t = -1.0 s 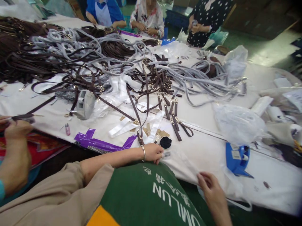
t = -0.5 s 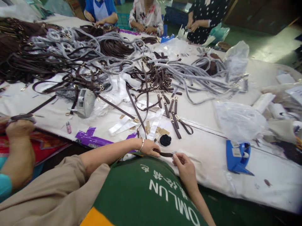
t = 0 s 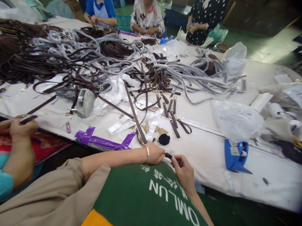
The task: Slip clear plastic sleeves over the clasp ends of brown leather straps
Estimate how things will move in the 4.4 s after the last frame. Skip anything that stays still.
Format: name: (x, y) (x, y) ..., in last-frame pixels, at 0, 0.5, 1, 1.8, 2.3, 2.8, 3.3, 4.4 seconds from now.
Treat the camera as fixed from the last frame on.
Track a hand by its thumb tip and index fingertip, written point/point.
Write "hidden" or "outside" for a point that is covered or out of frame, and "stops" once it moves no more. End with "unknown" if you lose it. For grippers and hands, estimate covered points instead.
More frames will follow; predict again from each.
brown leather strap with gold clasps: (141, 132) (140, 140) (144, 138) (141, 136) (137, 138) (135, 141) (145, 138) (146, 142)
long clear plastic sleeve: (178, 159) (178, 159) (177, 157) (176, 148) (177, 153) (174, 152) (180, 151) (183, 148)
left hand: (165, 157)/(161, 155) (173, 156)/(170, 162) (173, 160)/(169, 160) (166, 157)/(166, 156) (164, 158)/(160, 158) (170, 153)/(170, 159) (170, 163)/(168, 162) (180, 160)/(180, 163)
right hand: (173, 158)/(172, 159) (176, 162)/(174, 163) (174, 163)/(173, 163) (169, 157)/(168, 156) (173, 159)/(174, 161) (174, 160)/(174, 159) (173, 160)/(174, 163) (185, 161)/(183, 161)

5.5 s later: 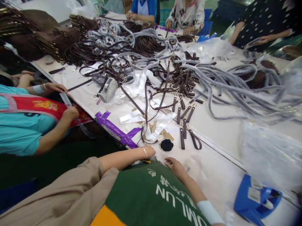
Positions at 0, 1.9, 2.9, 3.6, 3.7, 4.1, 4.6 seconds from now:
brown leather strap with gold clasps: (144, 135) (146, 118) (154, 124) (156, 127) (155, 128) (155, 127) (151, 130)
long clear plastic sleeve: (182, 166) (170, 121) (172, 146) (170, 148) (172, 146) (172, 144) (177, 146)
left hand: (153, 156)/(154, 156) (157, 121)/(156, 126) (174, 135)/(171, 137) (171, 144)/(166, 146) (168, 142)/(168, 146) (168, 147)/(167, 143) (163, 147)/(167, 147)
right hand: (165, 163)/(165, 159) (172, 117)/(173, 120) (173, 145)/(170, 145) (175, 147)/(174, 150) (177, 145)/(176, 148) (178, 145)/(178, 147) (182, 143)/(178, 144)

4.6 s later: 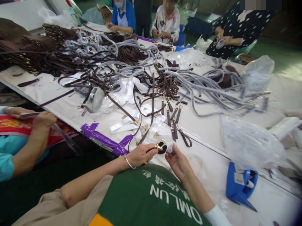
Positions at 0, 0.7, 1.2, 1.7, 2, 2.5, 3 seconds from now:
left hand: (158, 151)/(162, 150) (162, 159)/(164, 155) (162, 150)/(167, 142) (161, 151)/(162, 153) (161, 153)/(164, 151) (162, 150)/(168, 145) (165, 152)/(169, 139)
right hand: (174, 145)/(171, 145) (173, 145)/(171, 147) (171, 146)/(170, 148) (172, 146)/(171, 148) (174, 146)/(173, 148) (170, 148)/(167, 152) (168, 149)/(164, 151)

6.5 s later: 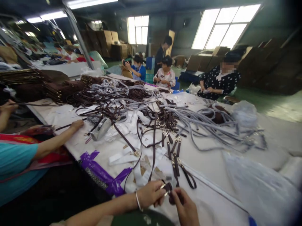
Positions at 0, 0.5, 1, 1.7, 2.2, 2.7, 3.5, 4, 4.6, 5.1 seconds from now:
brown leather strap with gold clasps: (151, 173) (146, 164) (146, 165) (154, 168) (148, 167) (151, 183) (145, 184) (145, 189) (148, 187) (149, 189)
long clear plastic sleeve: (173, 183) (176, 179) (174, 178) (172, 188) (217, 215) (195, 209) (188, 222) (186, 225) outside outside
left hand: (168, 192)/(166, 196) (164, 198)/(161, 196) (166, 196)/(163, 196) (168, 193)/(170, 197) (150, 188)/(148, 194) outside (152, 216)/(151, 217) (155, 220)/(157, 217) outside (153, 224)/(153, 225)

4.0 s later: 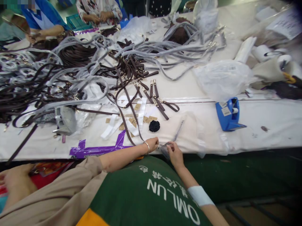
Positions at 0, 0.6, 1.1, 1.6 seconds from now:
left hand: (157, 146)/(158, 143) (157, 150)/(161, 150) (157, 148)/(158, 148) (163, 148)/(162, 148)
right hand: (167, 146)/(167, 143) (158, 153)/(162, 148) (158, 153)/(161, 155) unknown

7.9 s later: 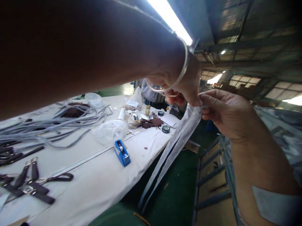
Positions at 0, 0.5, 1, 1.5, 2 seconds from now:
brown leather strap with gold clasps: (170, 151) (157, 132) (157, 127) (113, 115) (36, 190)
long clear plastic sleeve: (172, 146) (159, 128) (158, 125) (114, 120) (46, 186)
right hand: (201, 95)/(199, 98) (180, 85)/(182, 86) (174, 83)/(175, 84) (130, 178)/(127, 176) unknown

